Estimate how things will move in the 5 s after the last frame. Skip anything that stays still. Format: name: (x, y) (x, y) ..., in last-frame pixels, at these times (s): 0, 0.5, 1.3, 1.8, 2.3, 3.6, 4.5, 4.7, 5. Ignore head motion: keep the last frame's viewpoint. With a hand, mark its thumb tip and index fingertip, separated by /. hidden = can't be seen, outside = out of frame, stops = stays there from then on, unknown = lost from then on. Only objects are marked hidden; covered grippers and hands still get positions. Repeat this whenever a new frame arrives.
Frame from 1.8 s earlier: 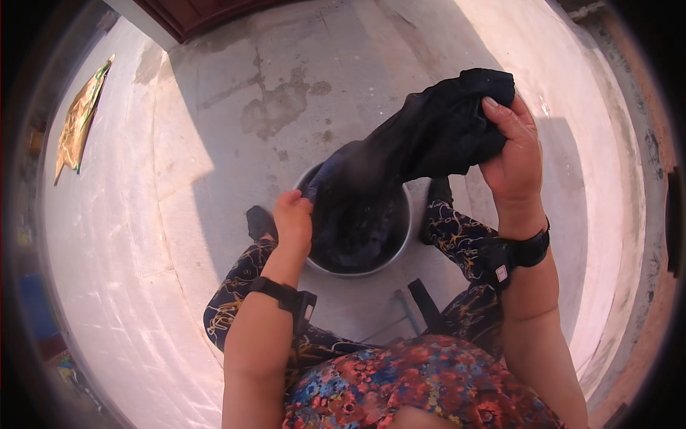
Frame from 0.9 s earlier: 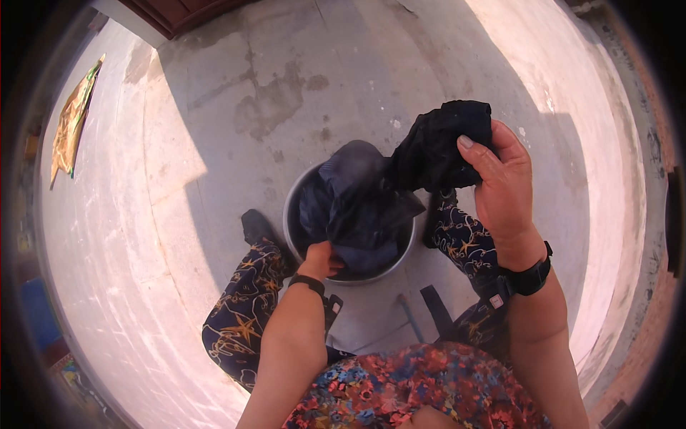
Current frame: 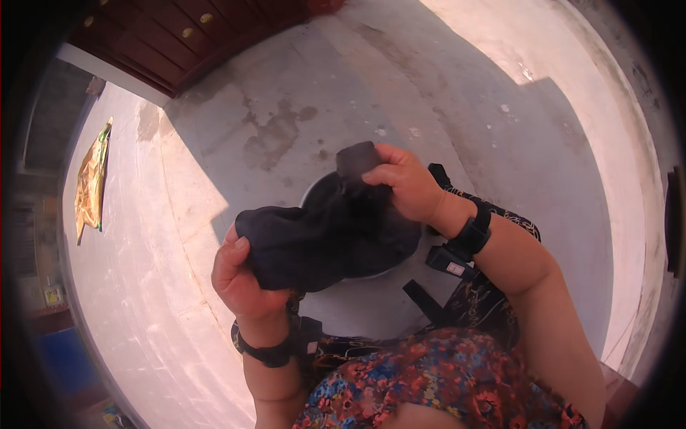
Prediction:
dark navy garment: (334, 234) (323, 227) (336, 240) (332, 225) (318, 227) (335, 210) (342, 211) (352, 211) (332, 200)
left hand: (236, 243)/(258, 213) (269, 277)/(304, 265) (279, 293)/(309, 288) (263, 216)/(275, 206) (247, 202)/(263, 190) (285, 201)/(303, 202) (331, 221)/(285, 182) (335, 215)/(334, 204) (324, 204)/(333, 207)
right hand: (365, 176)/(352, 169) (343, 161)/(330, 154) (364, 204)/(352, 184) (373, 262)/(370, 246) (350, 189)/(344, 203) (355, 162)/(361, 142) (367, 190)/(355, 179) (361, 178)/(360, 173) (351, 222)/(347, 216)

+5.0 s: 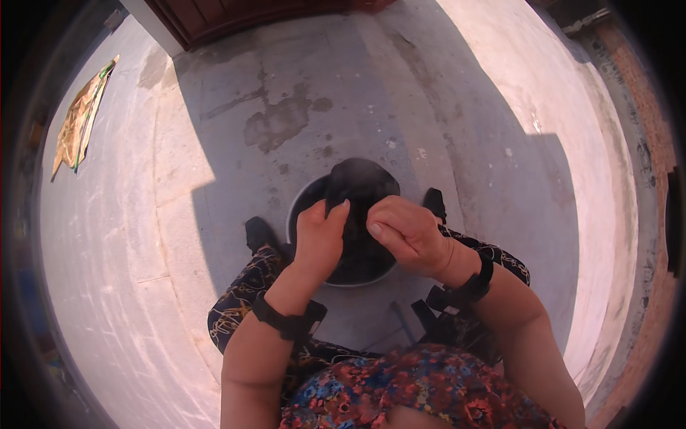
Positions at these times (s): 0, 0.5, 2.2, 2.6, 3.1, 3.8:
dark navy garment: (357, 204) (348, 213) (362, 215) (362, 223) (361, 197) (353, 210)
left hand: (344, 205)/(351, 210) (389, 242)/(386, 243) (333, 225)/(326, 211) (333, 226)/(327, 218) (354, 217)/(347, 220) (372, 243)/(369, 238)
right hand: (376, 232)/(373, 224) (370, 219)/(371, 211) (406, 188)/(402, 184) (416, 195)/(410, 191) (368, 233)/(364, 230) (356, 234)/(348, 226)

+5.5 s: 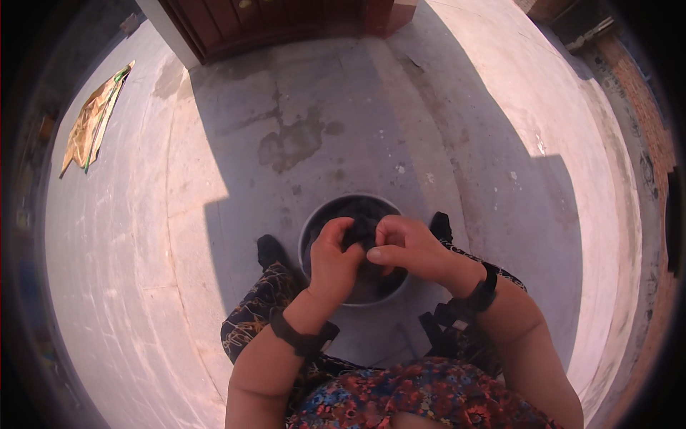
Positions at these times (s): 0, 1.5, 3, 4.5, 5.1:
dark navy garment: (362, 231) (343, 241) (396, 215) (376, 229) (368, 235)
left hand: (360, 243)/(349, 218) (403, 270)/(405, 243) (325, 255)/(327, 249) (349, 248)/(352, 235) (374, 269)/(378, 256)
right hand: (372, 260)/(382, 251) (387, 282)/(379, 276) (502, 145)/(494, 136) (391, 274)/(386, 263) (366, 282)/(369, 269)

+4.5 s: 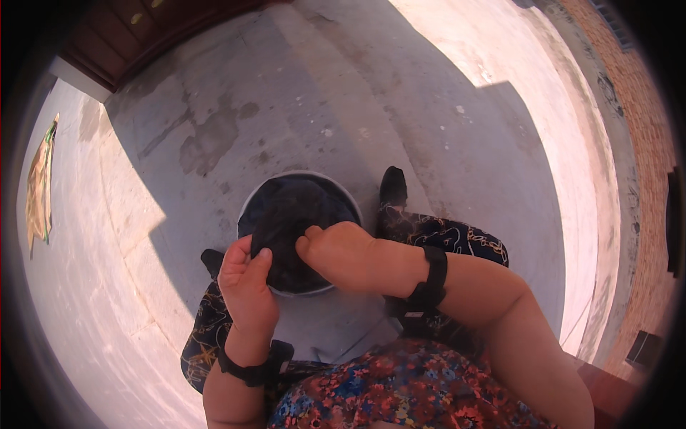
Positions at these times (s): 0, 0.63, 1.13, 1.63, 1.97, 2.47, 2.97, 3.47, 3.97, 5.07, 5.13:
dark navy garment: (292, 220) (287, 228) (268, 242) (287, 218) (295, 208) (304, 201) (308, 208) (259, 241) (246, 229) (271, 236) (269, 236)
left hand: (265, 252)/(264, 236) (296, 269)/(297, 252) (332, 264)/(307, 237) (372, 205)/(356, 186) (399, 190)/(380, 159) (431, 162)/(415, 155) (387, 180)/(382, 180) (319, 229)/(298, 204) (292, 250)/(276, 221) (215, 236)/(230, 223) (206, 233)/(226, 220)
right hand: (324, 264)/(315, 253) (303, 277)/(303, 261) (326, 266)/(317, 251) (370, 229)/(367, 215) (370, 218)/(368, 206) (364, 210)/(365, 199) (372, 200)/(377, 191) (317, 199)/(315, 190) (289, 235)/(292, 216) (316, 214)/(295, 178) (314, 233)/(289, 188)

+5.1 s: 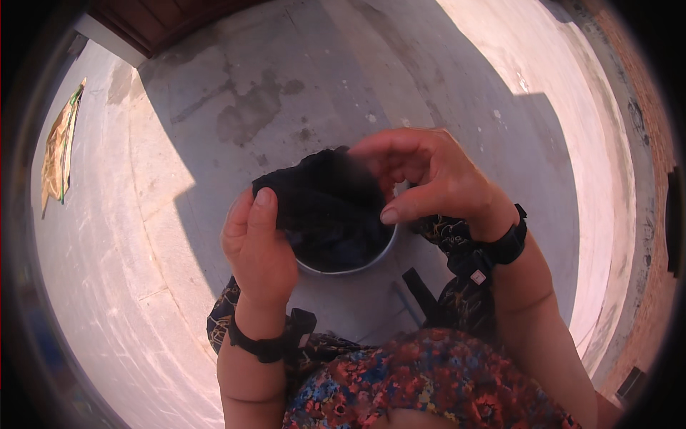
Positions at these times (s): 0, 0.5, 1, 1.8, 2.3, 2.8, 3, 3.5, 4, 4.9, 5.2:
dark navy garment: (330, 204) (332, 213) (349, 198) (362, 186) (353, 221) (346, 230) (364, 202) (331, 209) (337, 173) (325, 227) (342, 212)
left hand: (261, 192)/(285, 181) (263, 186)/(282, 175) (274, 209)/(294, 194) (285, 186)/(305, 177) (321, 176)/(338, 172) (276, 174)/(297, 164) (277, 175)/(305, 171) (309, 201)/(318, 178) (324, 206)/(330, 192) (321, 218)/(327, 196) (334, 215)/(320, 184)
right hand: (384, 204)/(359, 157) (339, 187)/(342, 183) (264, 268)/(294, 257) (280, 220)/(308, 220) (323, 149)/(340, 165) (317, 200)/(306, 163) (352, 115)/(358, 108) (301, 158)/(320, 164) (279, 211)/(305, 208) (305, 194)/(323, 195) (339, 159)/(360, 161)

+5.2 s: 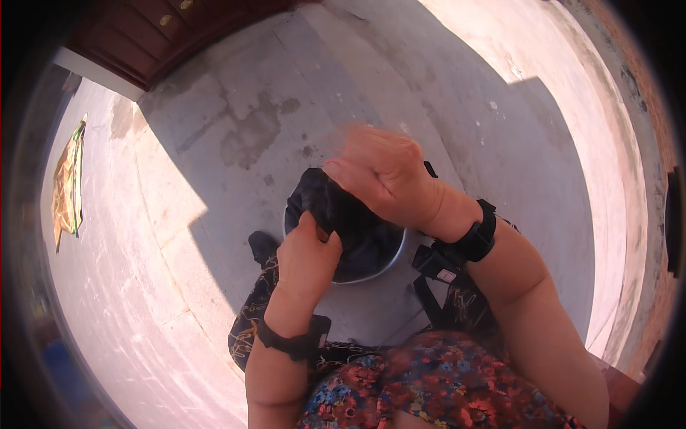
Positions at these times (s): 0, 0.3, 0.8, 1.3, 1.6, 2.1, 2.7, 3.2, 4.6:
dark navy garment: (343, 223) (302, 207) (327, 211) (336, 210) (338, 213) (334, 220) (345, 233) (336, 182) (338, 222)
left hand: (337, 226)/(322, 198) (358, 235)/(354, 200) (295, 205)/(286, 191) (285, 193)/(305, 175) (279, 193)/(306, 184) (299, 209)/(297, 194) (327, 218)/(325, 200) (325, 219)/(318, 198) (364, 231)/(324, 173)
right hand: (331, 175)/(351, 175) (313, 238)/(330, 226) (334, 172)/(333, 153) (357, 151)/(349, 152) (358, 142)/(344, 165) (335, 165)/(332, 171) (303, 185)/(301, 178) (297, 227)/(294, 221) (322, 184)/(317, 177)

